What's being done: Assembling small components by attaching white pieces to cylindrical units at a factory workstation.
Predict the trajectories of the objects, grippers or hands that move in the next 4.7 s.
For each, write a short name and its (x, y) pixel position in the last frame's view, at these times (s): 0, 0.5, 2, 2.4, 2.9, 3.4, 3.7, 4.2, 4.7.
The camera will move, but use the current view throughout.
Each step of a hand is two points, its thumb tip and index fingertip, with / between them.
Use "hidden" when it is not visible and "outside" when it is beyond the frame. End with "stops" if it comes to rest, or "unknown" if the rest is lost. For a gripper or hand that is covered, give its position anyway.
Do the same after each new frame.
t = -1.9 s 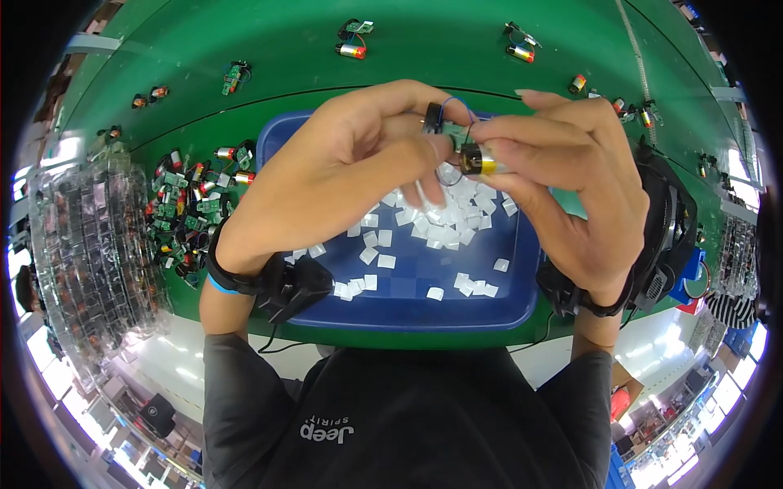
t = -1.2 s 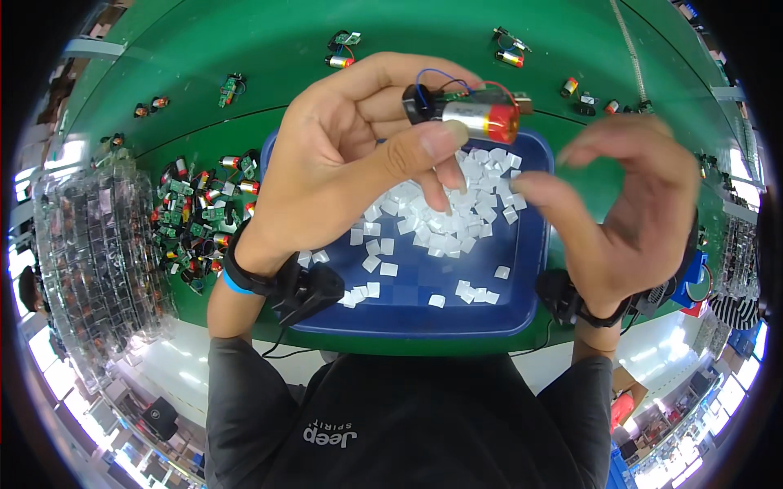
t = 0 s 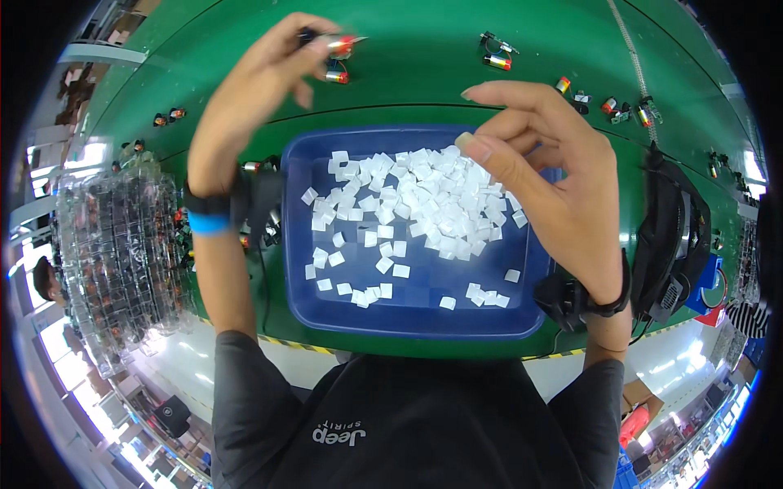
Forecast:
cylindrical battery unit with circuit board: (333, 44) hidden (266, 65) stops
cylindrical battery unit with circuit board: (334, 72) (330, 62) (453, 113) (462, 115) (464, 128) (452, 148) (471, 138) (468, 153) (477, 118)
left hand: (323, 48)/(334, 34) (323, 53)/(329, 34) (429, 120)/(427, 105) (438, 137)/(443, 122) (431, 134)/(434, 123) (424, 110)/(452, 115) (453, 144)/(472, 121) (464, 184)/(482, 135) (470, 150)/(472, 92)
right hand: (475, 140)/(477, 108) (479, 139)/(479, 125) (494, 137)/(497, 125) (507, 140)/(513, 122) (472, 162)/(471, 109) (490, 166)/(493, 147) (504, 161)/(507, 142) (508, 165)/(504, 155) (532, 161)/(564, 119)

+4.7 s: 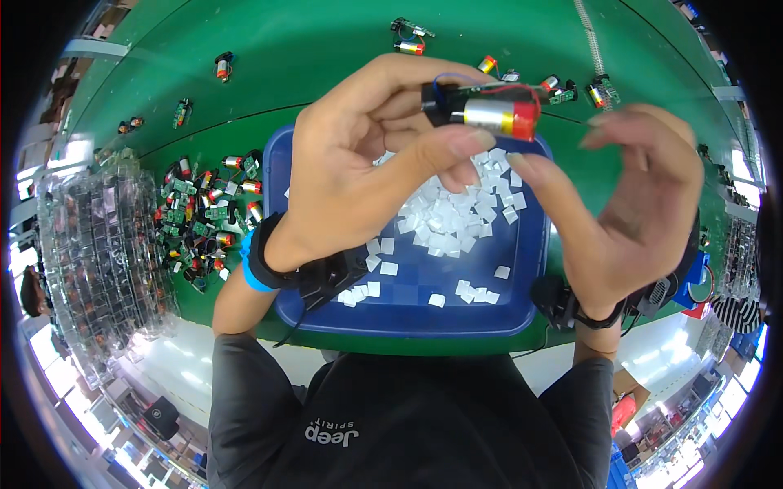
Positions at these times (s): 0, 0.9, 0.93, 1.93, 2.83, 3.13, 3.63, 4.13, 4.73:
cylindrical battery unit with circuit board: (483, 110) (499, 144) (496, 140) hidden (312, 52) stops
cylindrical battery unit with circuit board: (410, 39) (410, 39) (410, 39) (415, 32) (492, 124) (513, 132) (483, 125) (481, 138) (464, 122)
left hand: (470, 143)/(472, 83) (469, 180)/(480, 107) (469, 177)/(478, 106) (404, 23)/(392, 11) (429, 154)/(460, 125) (436, 152)/(442, 111) (454, 171)/(460, 141) (460, 193)/(459, 154) (439, 172)/(440, 135)
right hand: (532, 155)/(568, 115) (521, 154)/(497, 164) (513, 149)/(490, 157) (476, 163)/(486, 129) (506, 166)/(497, 153) (512, 186)/(517, 172) (490, 161)/(508, 138) (493, 172)/(511, 154) (491, 158)/(501, 140)

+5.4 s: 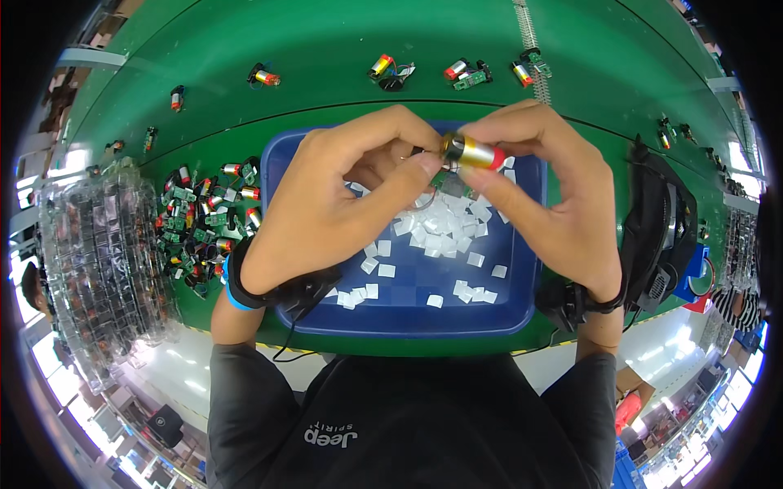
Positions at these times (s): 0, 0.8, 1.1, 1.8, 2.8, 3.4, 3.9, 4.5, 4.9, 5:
cylindrical battery unit with circuit board: (464, 159) (406, 188) (423, 176) (419, 186) (424, 143) (434, 171) (353, 148) (362, 184) (362, 164) (362, 168)
left hand: (429, 172)/(424, 162) (413, 137)/(438, 153) (423, 131)/(443, 129) (434, 204)/(451, 143) (441, 167)/(439, 98) (447, 198)/(466, 130) (435, 171)/(443, 128) (431, 196)/(446, 164) (443, 190)/(448, 156) (438, 194)/(440, 154)
right hand: (479, 178)/(478, 132) (462, 194)/(446, 176) (476, 197)/(460, 168) (487, 204)/(471, 167) (474, 189)/(489, 155) (498, 177)/(485, 196) (472, 185)/(495, 141) (456, 207)/(452, 164) (458, 194)/(455, 154) (456, 195)/(452, 157)

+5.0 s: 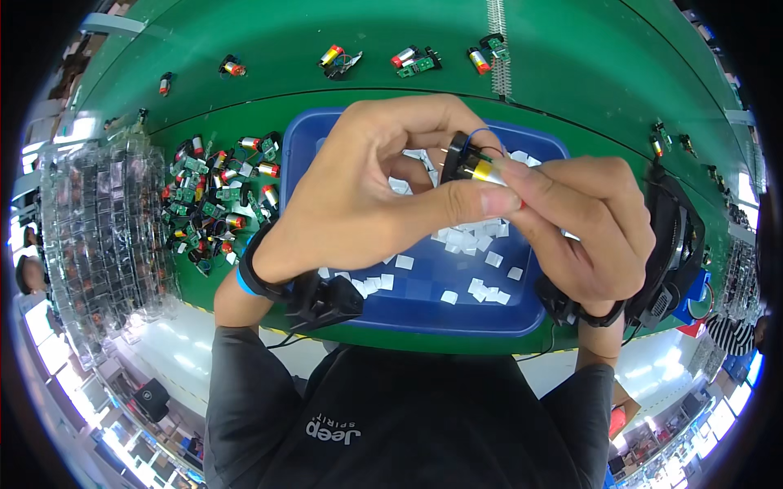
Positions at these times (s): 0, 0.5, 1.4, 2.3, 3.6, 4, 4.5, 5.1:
cylindrical battery unit with circuit board: (476, 165) (528, 142) (276, 34) (198, 60) stops
cylindrical battery unit with circuit board: (339, 61) (339, 61) (339, 61) (528, 133) (509, 131) (511, 175) (483, 181) (499, 179)
left hand: (490, 198)/(491, 156) (497, 115)/(505, 128) (290, 25)/(275, 18) (466, 189)/(482, 157) (475, 167)/(482, 138) (463, 179)/(470, 172) (453, 116)/(491, 151) (491, 217)/(507, 161)
right hand: (502, 199)/(513, 163) (527, 179)/(545, 156) (507, 168)/(509, 148) (539, 178)/(540, 153) (552, 136)/(554, 127) (510, 198)/(522, 158) (508, 207)/(520, 193) (522, 197)/(529, 178)

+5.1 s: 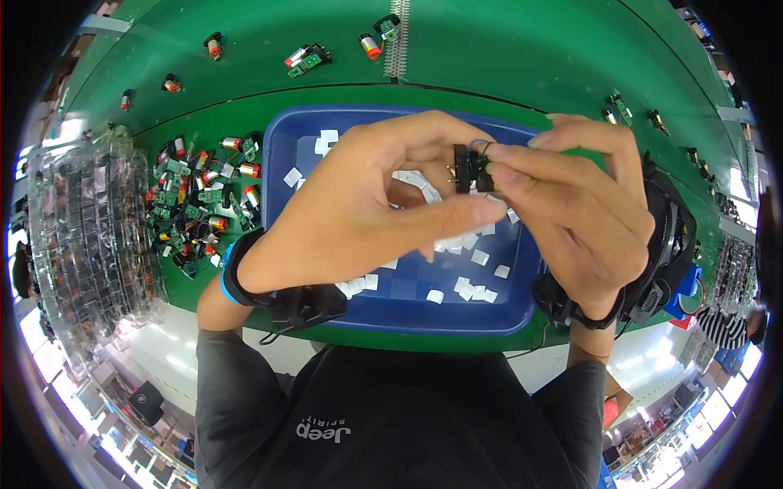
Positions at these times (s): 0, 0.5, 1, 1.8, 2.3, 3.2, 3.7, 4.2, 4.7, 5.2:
cylindrical battery unit with circuit board: (477, 170) (487, 135) (501, 170) (488, 203) (271, 5) (218, 34) stops
cylindrical battery unit with circuit board: (306, 59) (306, 59) (306, 59) (306, 59) (306, 59) (495, 201) (544, 281) (545, 241) (548, 187) (532, 181)
left hand: (471, 209)/(488, 152) (484, 177)/(485, 97) (492, 216)/(484, 120) (492, 234)/(493, 186) (297, 10)/(290, 19) (462, 222)/(463, 110) (497, 284)/(503, 194) (497, 279)/(491, 171) (495, 246)/(500, 168) (499, 225)/(498, 157)
right hand: (503, 188)/(510, 169) (543, 208)/(575, 170) (524, 206)/(531, 172) (494, 228)/(492, 182) (510, 235)/(513, 171) (517, 257)/(561, 207) (518, 293)/(531, 312) (550, 247)/(565, 247) (568, 235)/(567, 217) (540, 225)/(552, 190)

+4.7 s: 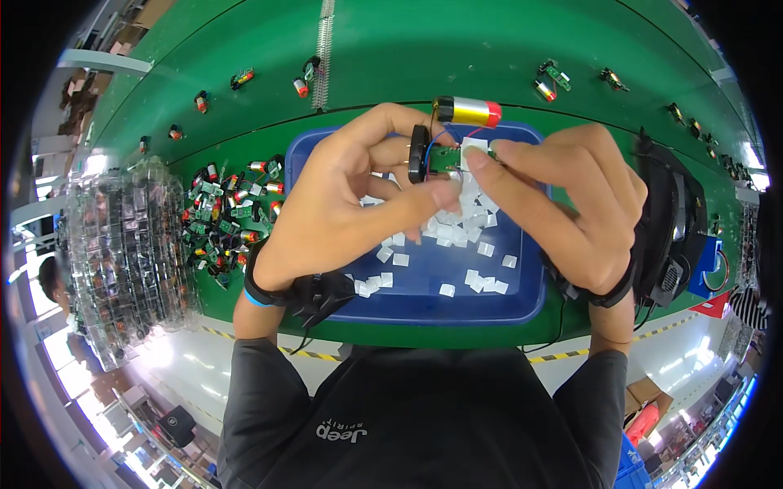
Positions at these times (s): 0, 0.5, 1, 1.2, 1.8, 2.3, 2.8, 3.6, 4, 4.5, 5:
cylindrical battery unit with circuit board: (455, 132) (447, 131) (460, 143) (454, 147) (459, 150) (460, 174) (467, 153) (457, 170) (462, 139) (460, 165) (466, 167)
left hand: (444, 195)/(444, 142) (438, 175)/(437, 133) (454, 196)/(441, 156) (448, 195)/(435, 159) (435, 165)/(434, 139) (417, 148)/(449, 138) (446, 187)/(465, 146) (449, 198)/(457, 154) (452, 177)/(458, 125) (452, 188)/(453, 126) (454, 195)/(452, 130)
right hand: (516, 184)/(486, 154) (487, 179)/(476, 142) (484, 164)/(493, 146) (490, 181)/(489, 162) (478, 167)/(477, 123) (477, 190)/(477, 172) (499, 181)/(493, 156) (490, 186)/(475, 165) (521, 177)/(545, 144) (473, 194)/(489, 168) (482, 196)/(496, 172)

